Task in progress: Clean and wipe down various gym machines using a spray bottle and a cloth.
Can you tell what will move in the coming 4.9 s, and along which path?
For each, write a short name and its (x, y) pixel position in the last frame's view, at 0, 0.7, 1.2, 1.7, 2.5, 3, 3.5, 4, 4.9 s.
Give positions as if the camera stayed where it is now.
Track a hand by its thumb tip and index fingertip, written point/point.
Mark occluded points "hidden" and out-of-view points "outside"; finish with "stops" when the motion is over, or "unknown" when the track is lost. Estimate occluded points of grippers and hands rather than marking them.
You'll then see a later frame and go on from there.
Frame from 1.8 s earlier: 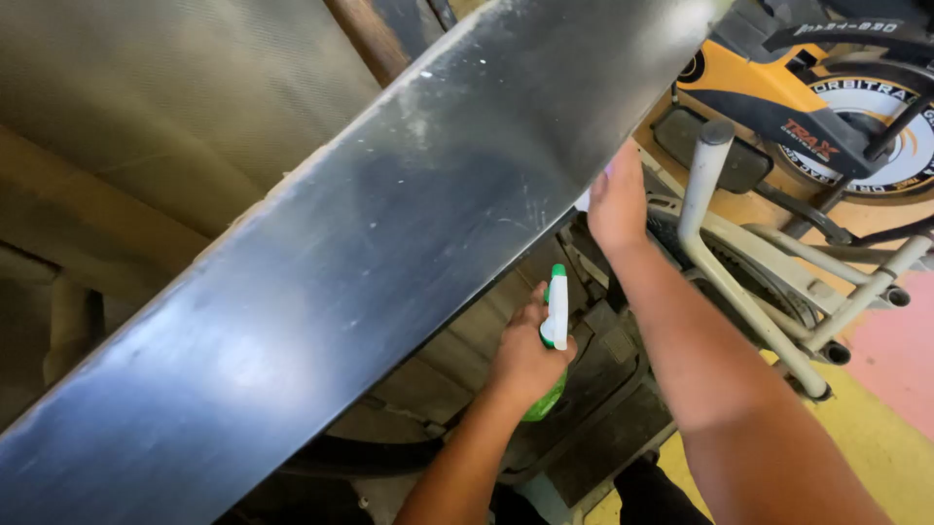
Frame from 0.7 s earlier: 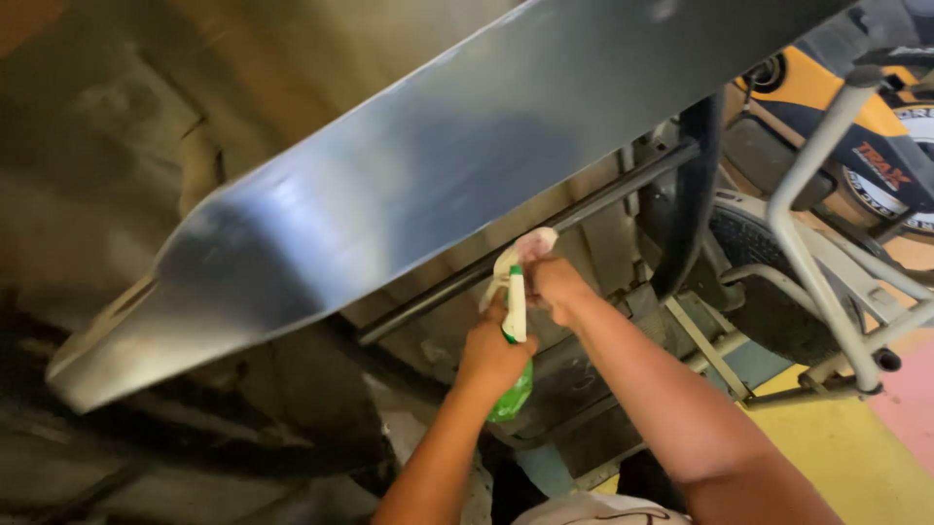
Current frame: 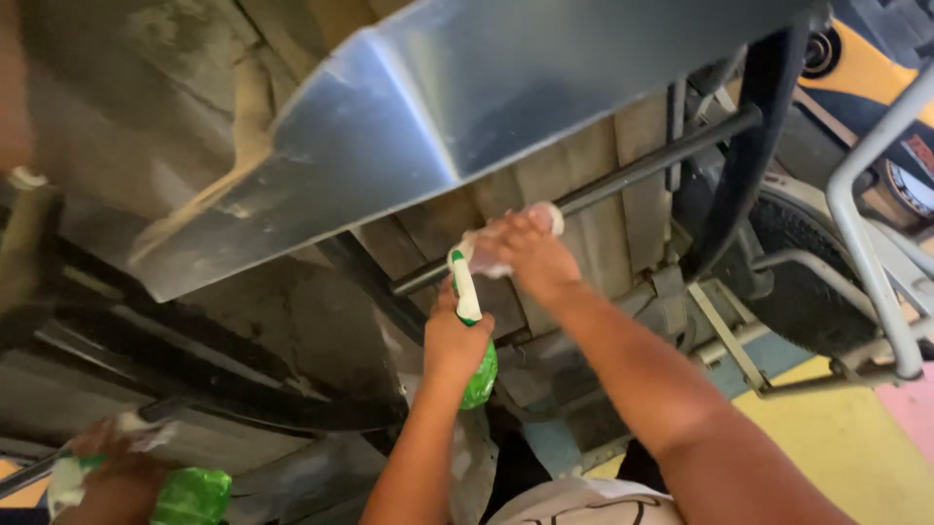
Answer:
green spray bottle with white trigger head: (471, 332) (528, 328) (581, 363) (712, 485) outside outside outside outside outside
white and lilac cloth: (508, 238) (559, 203) (638, 308) (809, 463) outside outside outside outside outside
left hand: (488, 316)/(447, 274) (547, 320)/(512, 268) (601, 365)/(584, 298) (729, 504)/(756, 429) outside outside outside outside outside
right hand: (515, 260)/(479, 237) (577, 217)/(556, 187) (655, 308)/(647, 284) (864, 487)/(831, 448) outside outside outside outside outside

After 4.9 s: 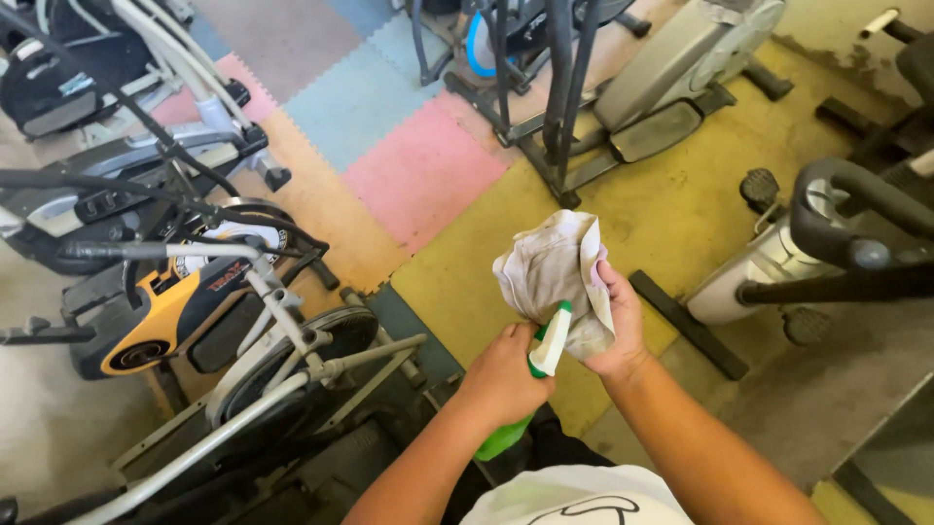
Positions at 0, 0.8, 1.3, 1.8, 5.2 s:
green spray bottle with white trigger head: (531, 379) (564, 231) (532, 100) outside outside
white and lilac cloth: (558, 280) (595, 140) outside outside outside
left hand: (550, 379)/(534, 330) (580, 233)/(567, 185) (551, 96)/(540, 62) outside outside
right hand: (599, 261)/(566, 242) (638, 119)/(604, 110) outside outside outside

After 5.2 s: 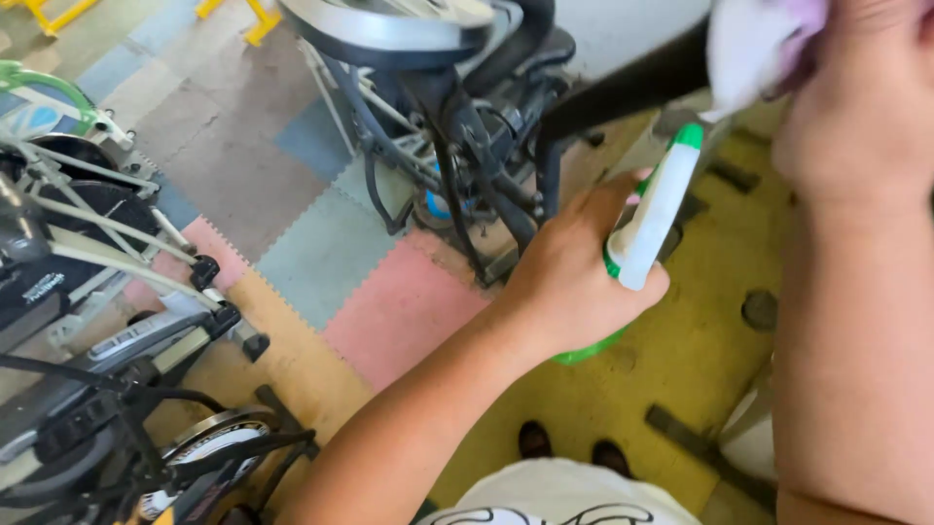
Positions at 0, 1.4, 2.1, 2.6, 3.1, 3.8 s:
green spray bottle with white trigger head: (625, 260) (698, 245) (828, 258) (849, 207) (744, 165) (529, 189)
white and lilac cloth: (759, 47) hidden outside outside (889, 155) (584, 64)
left hand: (649, 265)/(643, 165) (715, 253)/(705, 185) (836, 278)/(862, 195) (851, 223)/(884, 152) (745, 178)/(758, 113) (547, 183)/(499, 134)

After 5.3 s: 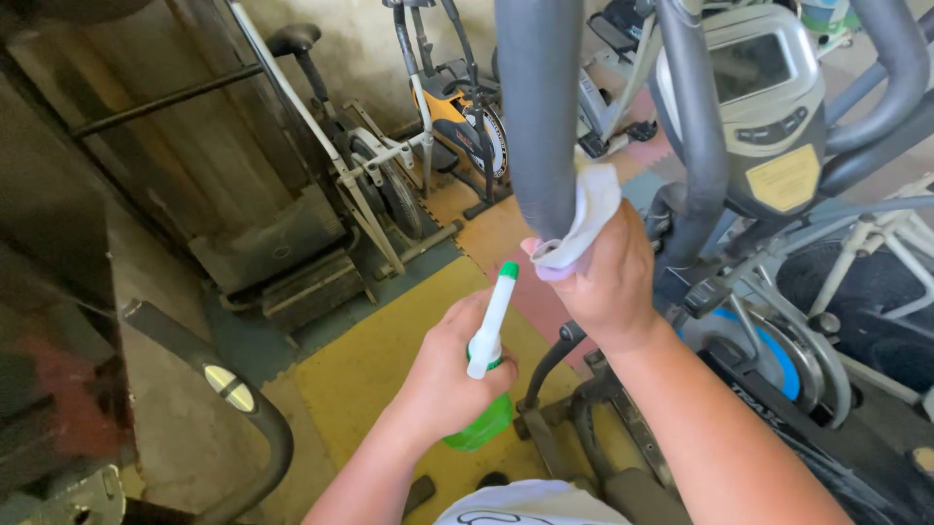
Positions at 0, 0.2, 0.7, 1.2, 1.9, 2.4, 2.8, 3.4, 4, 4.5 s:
green spray bottle with white trigger head: (483, 365) (490, 367) (484, 330) (494, 292) (500, 298) (504, 301) (496, 309) (410, 295) (420, 289) (453, 307)
white and lilac cloth: (581, 222) (545, 200) (537, 154) (547, 162) (584, 191) (595, 197) (582, 168) outside (518, 191) (590, 202)
left hand: (508, 367)/(502, 287) (513, 367)/(504, 290) (510, 323)/(479, 235) (522, 286)/(494, 197) (532, 291)/(494, 257) (535, 298)/(520, 258) (528, 311)/(526, 228) (441, 291)/(424, 197) (448, 287)/(431, 196) (480, 308)/(474, 221)
right hand: (522, 243)/(581, 183) (509, 234)/(551, 175) (512, 192)/(551, 132) (516, 204)/(558, 138) (556, 226)/(596, 178) (566, 232)/(608, 172) (563, 200)/(560, 176) outside (494, 227)/(463, 194) (562, 271)/(564, 236)

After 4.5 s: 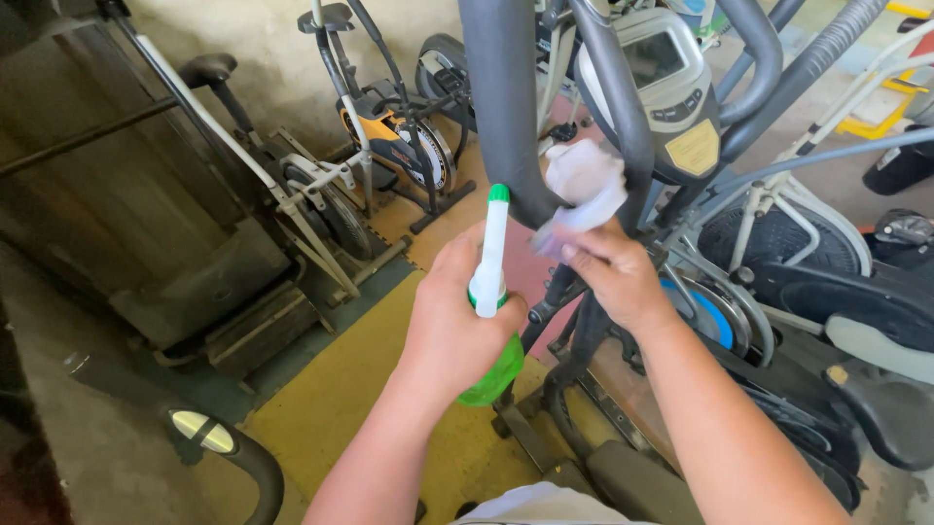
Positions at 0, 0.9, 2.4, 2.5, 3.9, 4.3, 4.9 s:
green spray bottle with white trigger head: (489, 303) (518, 341) (532, 347) (534, 347) stops
white and lilac cloth: (581, 194) (570, 202) (547, 197) (546, 202) (537, 199) (554, 191) (578, 223)
left hand: (515, 300)/(495, 222) (538, 343)/(526, 272) (553, 352)/(538, 286) (554, 350)/(537, 287) (560, 340)/(527, 281) (562, 346)/(534, 284) (560, 350)/(546, 290)
right hand: (566, 261)/(563, 228) (568, 222)/(565, 197) (577, 203)/(550, 205) (568, 215)/(548, 213) (556, 206)/(542, 196) (572, 200)/(555, 190) (596, 234)/(574, 236)

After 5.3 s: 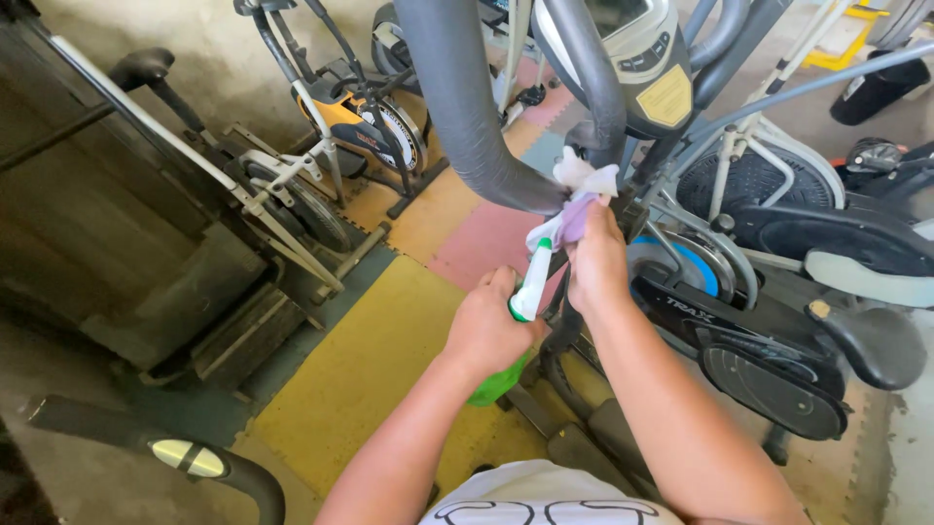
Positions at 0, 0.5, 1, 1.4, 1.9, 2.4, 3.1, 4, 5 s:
green spray bottle with white trigger head: (518, 321) (507, 323) (511, 316) (511, 322) (514, 324) (505, 314) (508, 324) (548, 319) (587, 341)
white and lilac cloth: (578, 198) (545, 164) (593, 203) (572, 256) (593, 210) (565, 275) (542, 296) (509, 278) (529, 309)
left hand: (539, 325)/(519, 289) (532, 321)/(519, 276) (528, 320)/(517, 261) (531, 322)/(520, 263) (530, 322)/(518, 262) (523, 312)/(506, 258) (527, 330)/(526, 277) (557, 327)/(537, 256) (506, 305)/(495, 287)
right hand: (597, 202)/(570, 200) (548, 212)/(539, 185) (607, 217)/(587, 206) (589, 245)/(570, 250) (598, 228)/(592, 215) (542, 301)/(538, 284) (545, 299)/(541, 280) (533, 318)/(543, 267) (579, 325)/(572, 273)

